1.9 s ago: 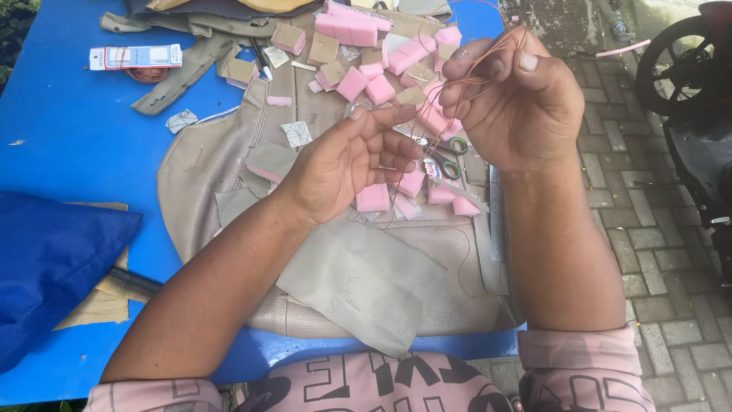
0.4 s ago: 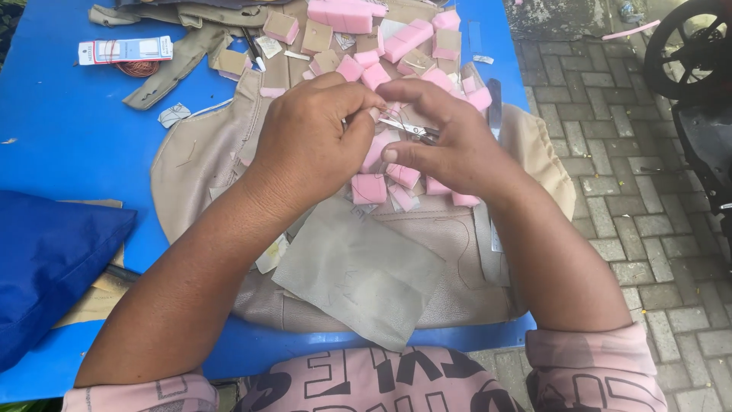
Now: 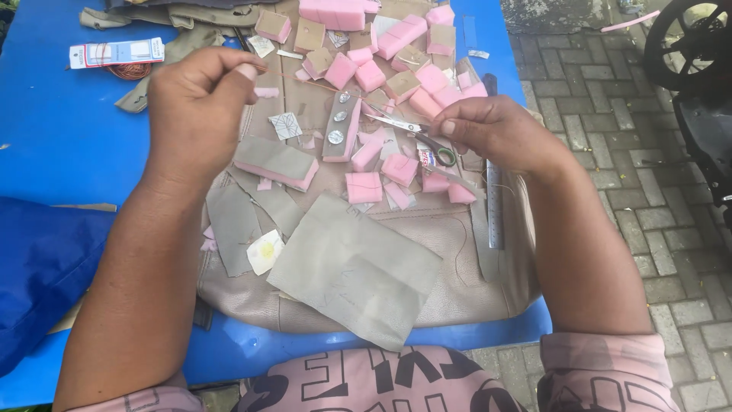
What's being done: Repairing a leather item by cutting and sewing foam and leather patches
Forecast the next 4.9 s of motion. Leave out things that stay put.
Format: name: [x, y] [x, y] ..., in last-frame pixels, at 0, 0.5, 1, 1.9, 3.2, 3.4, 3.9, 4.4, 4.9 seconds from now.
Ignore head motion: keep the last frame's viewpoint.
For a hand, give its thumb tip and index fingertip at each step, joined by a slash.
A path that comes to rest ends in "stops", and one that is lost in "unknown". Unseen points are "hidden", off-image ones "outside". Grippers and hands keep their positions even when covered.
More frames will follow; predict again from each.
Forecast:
needle with brown thread: [360, 97] [351, 112] [395, 156] [390, 146] [346, 196] [332, 179] [433, 153] [480, 153] [389, 161]
left hand: [245, 69]/[264, 66] [152, 107]/[169, 107] [323, 160]/[328, 116] [316, 164]/[325, 171] [371, 137]/[392, 141] [303, 67]/[331, 68] [302, 219]/[296, 234] [391, 303]/[416, 279] [330, 178]/[335, 187]
right hand: [444, 128]/[433, 134] [493, 118]/[487, 117] [425, 159]/[412, 156] [451, 151]/[443, 150] [353, 254]/[337, 216] [392, 212]/[379, 231] [465, 160]/[466, 158] [504, 142]/[516, 83] [431, 143]/[418, 144]

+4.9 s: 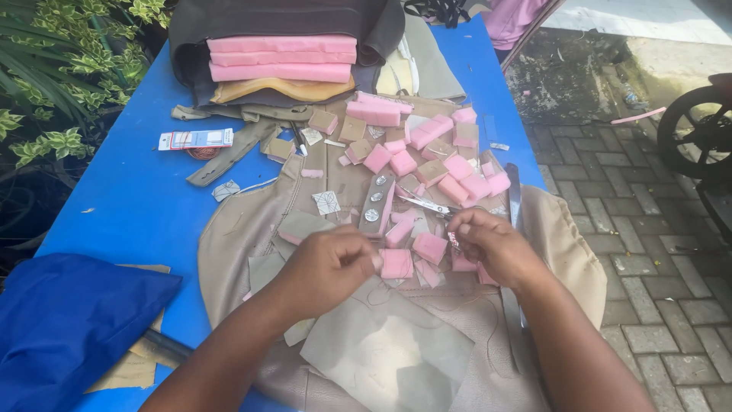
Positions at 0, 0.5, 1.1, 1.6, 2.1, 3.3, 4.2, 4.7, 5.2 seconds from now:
needle with brown thread: [435, 252] [429, 282] [414, 333] stops
small leather-backed pink foam square: [396, 263] [401, 266] [402, 242] [408, 257] [415, 250] [406, 259] [406, 267] [407, 293] [408, 291]
pink foam block with tan backing: [430, 247] [430, 247] hidden hidden hidden hidden [428, 245] [414, 221] [400, 197]
left hand: [372, 259]/[376, 266] [407, 239]/[392, 225] [401, 254]/[406, 237] [414, 269]/[410, 260] [410, 260]/[411, 249] [410, 268]/[407, 252] [397, 274]/[397, 260] [401, 297]/[404, 284] [403, 307]/[405, 289]
right hand: [463, 228]/[449, 229] [437, 256]/[425, 246] [429, 264]/[432, 226] [419, 258]/[416, 251] [424, 254]/[419, 237] [413, 265]/[413, 255] [432, 257]/[433, 234] [410, 254]/[405, 236] [418, 241]/[427, 234]

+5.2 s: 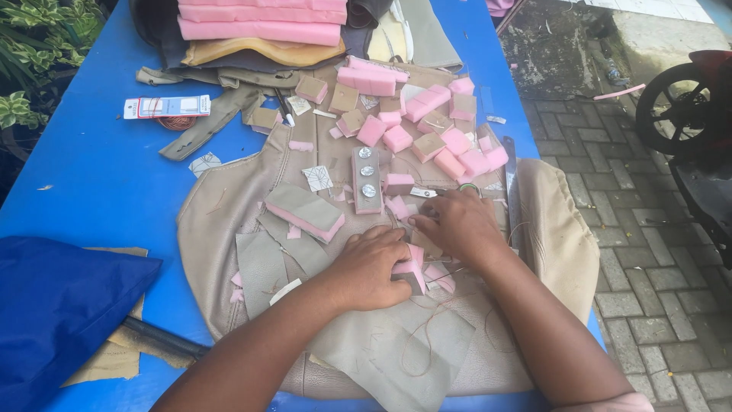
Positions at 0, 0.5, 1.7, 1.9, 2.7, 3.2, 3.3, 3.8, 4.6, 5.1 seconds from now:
small leather-backed pink foam square: [409, 270] [410, 267] [402, 258] [405, 249] [431, 278] [427, 283] [434, 284] [428, 296] stops
pink foam block: hidden hidden [447, 259] [453, 208] [430, 240] stops
small white glue tube: [463, 219] [463, 219] [463, 219] [488, 204] [451, 197] [462, 192] [467, 195] [517, 219] [470, 313] [496, 227]
left hand: [404, 286]/[405, 268] [405, 286]/[404, 268] [395, 270]/[393, 249] [388, 256]/[403, 236] [418, 282]/[425, 267] [423, 294]/[434, 268] [428, 289]/[437, 262] [418, 244]/[424, 229] [440, 332]/[430, 340] [369, 198]/[367, 182]
right hand: [416, 217]/[425, 211] [426, 217]/[429, 197] [461, 239]/[431, 227] [460, 217]/[450, 206] [453, 217]/[449, 206] [459, 208]/[453, 197] [470, 200]/[455, 193] [434, 235]/[438, 222] [449, 332]/[461, 339] [461, 221]/[457, 224]

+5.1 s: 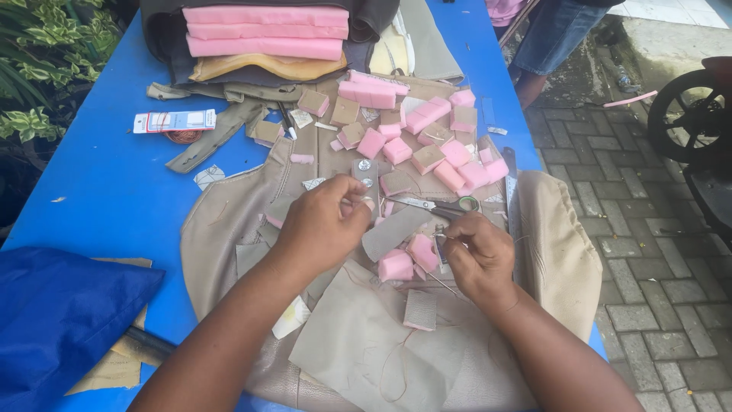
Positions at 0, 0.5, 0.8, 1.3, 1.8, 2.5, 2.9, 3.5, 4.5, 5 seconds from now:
small white glue tube: [441, 250] [455, 245] [453, 272] [430, 295] [433, 291] [459, 251] [451, 245] [445, 249] [461, 238] [466, 233]
foam and leather strip with three metal buttons: [366, 183] [377, 172] [391, 219] [405, 227] [411, 233] [411, 240] [410, 240] [417, 242] [413, 243] [419, 248]
left hand: [362, 208]/[361, 192] [389, 178]/[357, 137] [383, 184]/[393, 181] [395, 194]/[396, 176] [404, 202]/[406, 182] [410, 212]/[417, 190] [405, 213]/[410, 189] [420, 223]/[427, 196] [417, 227]/[420, 196] [426, 234]/[432, 206]
right hand: [454, 232]/[450, 235] [453, 222]/[455, 220] [439, 250]/[447, 243] [413, 281]/[408, 273] [413, 277]/[408, 268] [444, 239]/[443, 230] [444, 234]/[447, 222] [455, 240]/[453, 253] [455, 229]/[474, 221] [461, 225]/[481, 216]

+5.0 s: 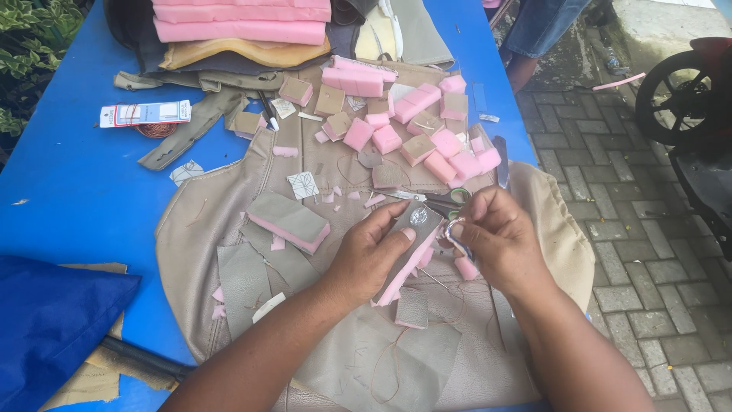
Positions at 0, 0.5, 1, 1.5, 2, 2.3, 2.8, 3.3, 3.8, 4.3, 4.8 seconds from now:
small white glue tube: [456, 239] [452, 237] [428, 288] [444, 282] stops
foam and leather strip with three metal buttons: [408, 252] [378, 228] [348, 202] [334, 195] [337, 197] [355, 210] [357, 207] [356, 215] [354, 217] stops
grey leather patch strip: hidden hidden [388, 220] [373, 231] [399, 180] [404, 187] [392, 194] [378, 205] stops
left hand: [415, 238]/[420, 207] [368, 192]/[391, 179] [338, 195]/[345, 165] [331, 185]/[336, 155] [336, 189]/[342, 166] [352, 205]/[344, 169] [344, 207]/[354, 176] [354, 215]/[359, 175] [352, 215]/[356, 178] [358, 218]/[362, 179] [365, 204]/[358, 168]
right hand: [452, 225]/[472, 215] [458, 224]/[446, 219] [411, 244]/[395, 237] [395, 223]/[378, 211] [418, 185]/[414, 169] [416, 187]/[416, 160] [410, 195]/[415, 173] [395, 209]/[397, 188] [390, 211]/[390, 193] [380, 214]/[370, 200] [371, 214]/[371, 188]

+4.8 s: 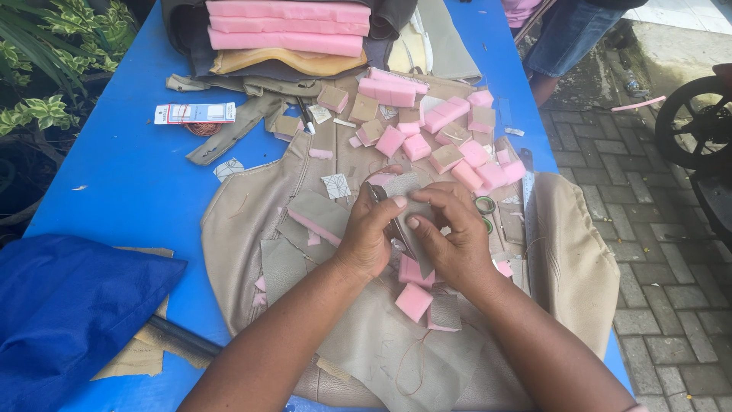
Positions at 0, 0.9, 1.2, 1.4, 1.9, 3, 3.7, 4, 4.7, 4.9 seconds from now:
foam and leather strip with three metal buttons: [389, 220] [381, 215] [381, 211] [387, 208] [394, 207] [400, 194] [434, 219] [398, 197] [370, 174] [358, 170]
grey leather patch strip: [412, 208] [396, 206] [397, 202] [415, 203] [423, 208] [413, 168] [449, 180] [406, 165] [387, 152] [369, 144]
left hand: [405, 206]/[397, 173] [384, 196]/[373, 163] [384, 189]/[371, 154] [366, 192]/[385, 154] [406, 207]/[392, 161] [408, 201]/[407, 172] [444, 246]/[432, 195] [409, 200]/[394, 173] [389, 181]/[381, 151] [377, 180]/[368, 149]
right hand: [410, 215]/[412, 191] [405, 245]/[413, 181] [400, 262]/[418, 187] [406, 241]/[427, 179] [410, 242]/[439, 185] [422, 235]/[450, 174] [434, 244]/[453, 192] [502, 197]/[501, 170] [492, 232]/[493, 217] [491, 235]/[500, 224]

